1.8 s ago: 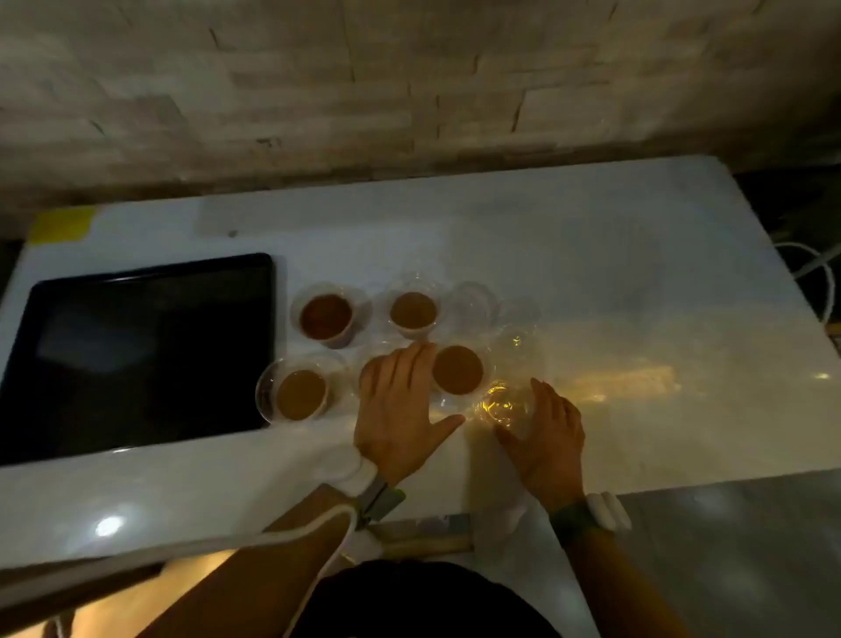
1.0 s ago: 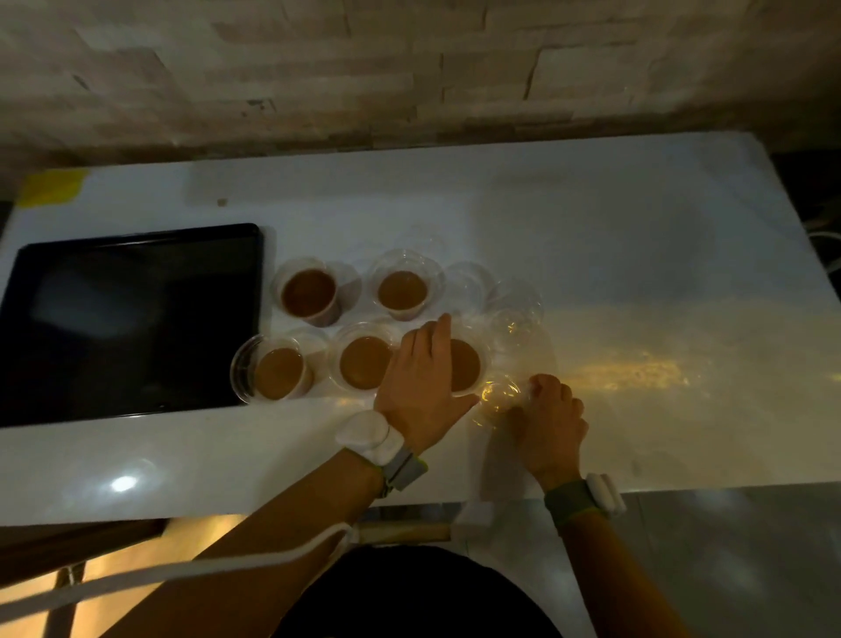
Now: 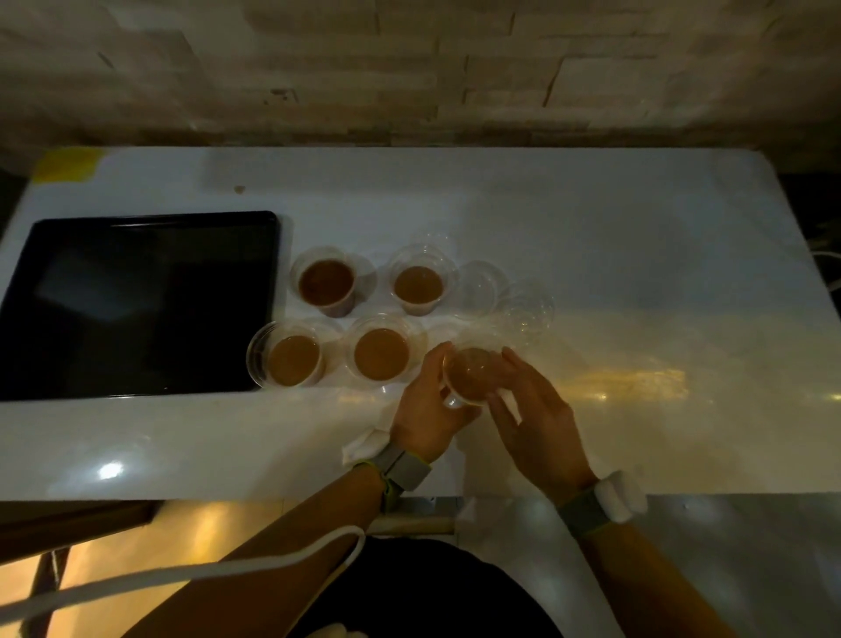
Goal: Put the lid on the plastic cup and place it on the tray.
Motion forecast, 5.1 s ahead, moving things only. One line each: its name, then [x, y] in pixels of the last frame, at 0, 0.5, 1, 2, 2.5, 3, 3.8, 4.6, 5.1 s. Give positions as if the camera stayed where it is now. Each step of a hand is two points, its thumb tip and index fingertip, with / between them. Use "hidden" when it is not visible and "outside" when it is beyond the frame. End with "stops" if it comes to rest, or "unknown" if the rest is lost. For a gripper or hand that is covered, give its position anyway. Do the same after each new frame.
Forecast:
clear plastic cup of brown drink: [473, 375] [476, 374] [475, 372] [465, 387] [470, 383] [471, 386] [165, 226] [237, 212] [236, 216]
clear plastic lid: [480, 370] [478, 369] [477, 369] [468, 382] [472, 380] [473, 383] [149, 215] [227, 201] [225, 203]
left hand: [483, 405]/[455, 345] [461, 372]/[455, 333] [453, 365]/[456, 333] [446, 354]/[460, 349] [444, 367]/[457, 364] [461, 412]/[446, 360] [167, 255]/[119, 190] [225, 224]/[202, 180] [202, 266]/[176, 217]
right hand: [488, 392]/[495, 357] [475, 401]/[484, 358] [455, 396]/[486, 333] [440, 391]/[456, 336] [446, 410]/[497, 332] [457, 427]/[494, 358] [144, 251]/[162, 176] [233, 237]/[262, 180] [226, 243]/[260, 181]

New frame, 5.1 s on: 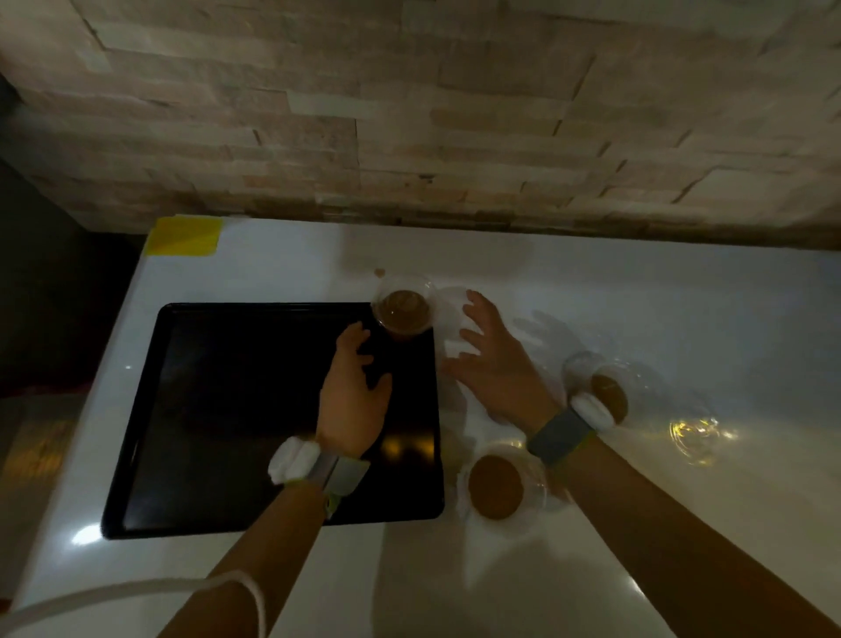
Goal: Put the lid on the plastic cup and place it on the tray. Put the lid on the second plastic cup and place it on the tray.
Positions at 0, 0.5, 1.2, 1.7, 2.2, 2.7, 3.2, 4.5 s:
clear plastic cup of brown drink: [580, 476] [580, 476] [580, 476] [580, 476] [609, 497] [608, 492] [612, 494] [621, 499]
clear plastic lid: [696, 437] [696, 437] [696, 437] [705, 456] [647, 497] [629, 496] [628, 497] [634, 500]
left hand: [387, 376]/[362, 323] [633, 505]/[590, 428] [630, 507]/[619, 429] [688, 552]/[645, 446] [656, 549]/[607, 491] [603, 505]/[616, 495] [612, 490]/[609, 451] [617, 472]/[624, 443]
right hand: [437, 362]/[466, 292] [677, 429]/[683, 409] [689, 434]/[723, 404] [713, 460]/[720, 446] [703, 506]/[668, 471] [630, 569]/[634, 496] [633, 541]/[636, 457] [619, 551]/[639, 462]

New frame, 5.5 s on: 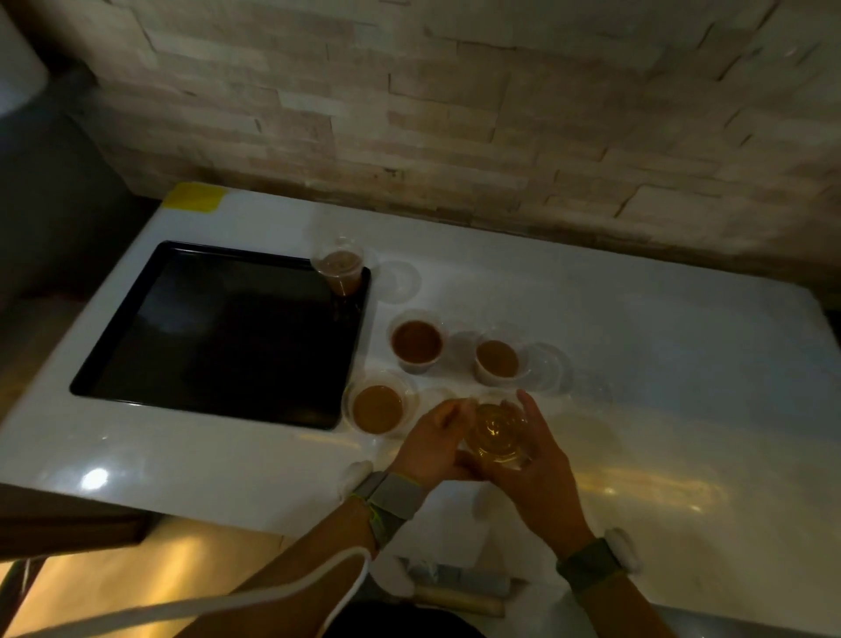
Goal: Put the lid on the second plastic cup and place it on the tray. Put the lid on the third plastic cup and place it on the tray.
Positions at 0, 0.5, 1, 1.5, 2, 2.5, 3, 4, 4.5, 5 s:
clear plastic cup of brown drink: [498, 433] [381, 337] [314, 309] [325, 308] stops
clear plastic cup of brown drink: [497, 359] [497, 359] [497, 359] [497, 359] [497, 359] [497, 359] [497, 359] [496, 424] [509, 431] [506, 435]
clear plastic lid: [502, 429] [382, 331] [313, 304] [322, 303] stops
clear plastic lid: [591, 393] [591, 393] [591, 393] [591, 393] [591, 393] [591, 393] [594, 387] [513, 414] [515, 424] [512, 429]
left hand: [474, 407]/[485, 409] [357, 330]/[370, 316] [297, 312]/[311, 303] [303, 308]/[314, 297] [289, 310]/[284, 306] [493, 389]/[478, 334] [521, 386]/[506, 315] [516, 467]/[491, 394] [499, 434]/[497, 387] [488, 427]/[492, 394]
right hand: [466, 452]/[511, 387] [349, 370]/[400, 285] [278, 321]/[333, 267] [326, 330]/[352, 307] [368, 342]/[377, 323] [577, 388]/[588, 381] [572, 400]/[608, 374] [497, 444]/[507, 400] [497, 449]/[525, 395] [487, 450]/[524, 397]

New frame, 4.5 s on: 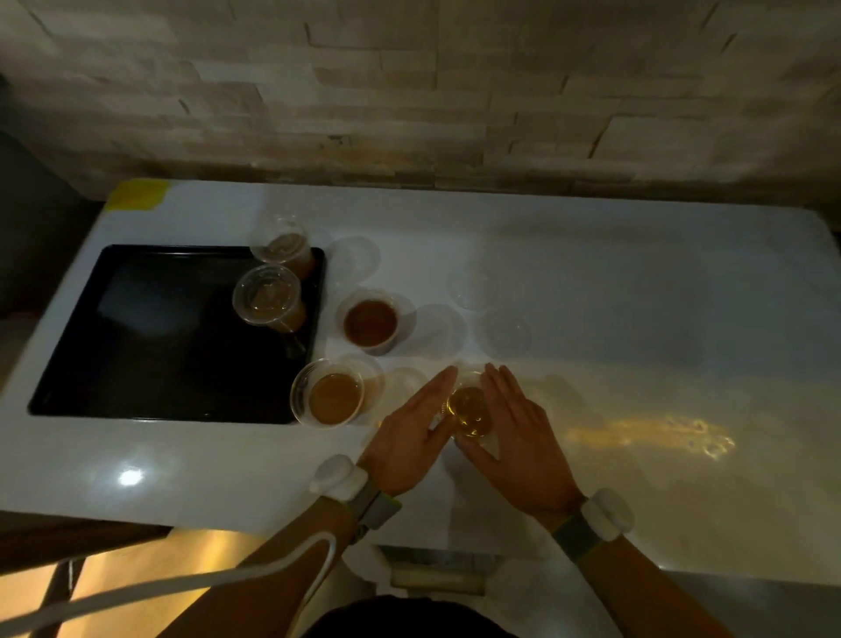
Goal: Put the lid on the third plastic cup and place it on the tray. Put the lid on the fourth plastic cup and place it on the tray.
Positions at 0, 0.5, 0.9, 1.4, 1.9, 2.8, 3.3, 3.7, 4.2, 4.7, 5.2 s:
clear plastic cup of brown drink: [469, 409] [468, 413] [470, 412] [466, 415] [295, 354] [205, 250] [227, 253] stops
clear plastic lid: [470, 403] [470, 408] [472, 408] [466, 411] [281, 351] [194, 241] [218, 245] stops
left hand: [457, 414]/[453, 364] [447, 407]/[451, 371] [447, 398]/[454, 369] [442, 399]/[454, 385] [235, 357]/[264, 331] [170, 241]/[190, 240] [202, 255]/[212, 242] [198, 242]/[206, 235] [240, 298]/[229, 288] [450, 393]/[438, 352] [413, 341]/[375, 275]
right hand: [457, 430]/[484, 369] [448, 431]/[486, 371] [449, 428]/[492, 371] [444, 446]/[491, 377] [270, 372]/[302, 306] [203, 235]/[213, 218] [231, 239]/[232, 224] [231, 237]/[239, 211] [379, 245]/[381, 233] [491, 334]/[522, 302] [503, 359]/[532, 318]

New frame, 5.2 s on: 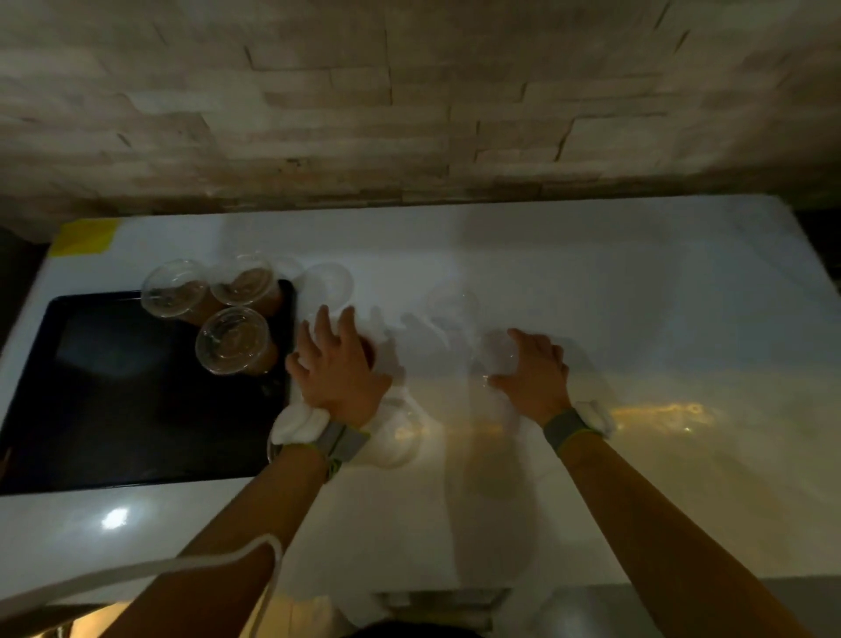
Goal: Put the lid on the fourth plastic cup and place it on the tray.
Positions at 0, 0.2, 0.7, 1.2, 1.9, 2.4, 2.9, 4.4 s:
clear plastic cup of dark drink: [359, 353] [358, 353] [398, 382] [436, 436] [437, 460] stops
clear plastic lid: [498, 358] [503, 376] [501, 403] [472, 424] [439, 453] [438, 456] [439, 458] [444, 461]
left hand: [392, 374]/[346, 309] [382, 369]/[339, 313] [423, 410]/[380, 346] [459, 478]/[420, 399] [406, 474]/[409, 434] [414, 477]/[411, 434] [413, 475]/[408, 432] [419, 462]/[411, 426]
right hand: [487, 379]/[513, 332] [497, 397]/[511, 351] [507, 413]/[498, 398] [485, 425]/[479, 404] [423, 513]/[425, 453] [424, 502]/[454, 423] [427, 505]/[457, 421] [426, 500]/[470, 422]

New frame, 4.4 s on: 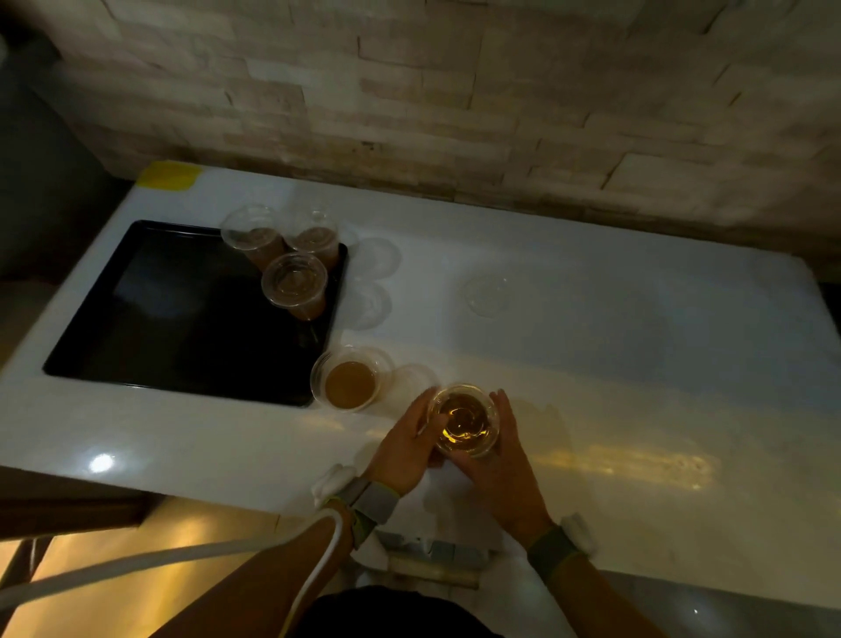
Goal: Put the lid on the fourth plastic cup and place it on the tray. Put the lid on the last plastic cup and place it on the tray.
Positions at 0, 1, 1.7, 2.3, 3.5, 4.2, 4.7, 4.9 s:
clear plastic cup of dark drink: [464, 421] [309, 323] [210, 296] [221, 283] [231, 279] stops
clear plastic cup of brown drink: [350, 383] [350, 383] [350, 383] [350, 383] [350, 383] [393, 377] [415, 380] [414, 380]
clear plastic lid: [465, 420] [307, 319] [207, 292] [218, 279] [228, 275] stops
clear plastic lid: [489, 293] [489, 293] [489, 293] [489, 293] hidden [483, 295] [480, 336] [478, 347]
left hand: [445, 413]/[440, 384] [263, 317]/[294, 309] [175, 289]/[197, 287] [198, 280]/[215, 278] [343, 369]/[320, 307] [417, 418]/[385, 339] [441, 420]/[405, 343] [436, 423]/[401, 342]
right hand: [445, 448]/[495, 389] [291, 358]/[336, 301] [225, 284]/[234, 288] [228, 295]/[221, 276] [427, 302]/[414, 295] [469, 308]/[493, 277] [481, 353]/[489, 339] [496, 347]/[499, 356]

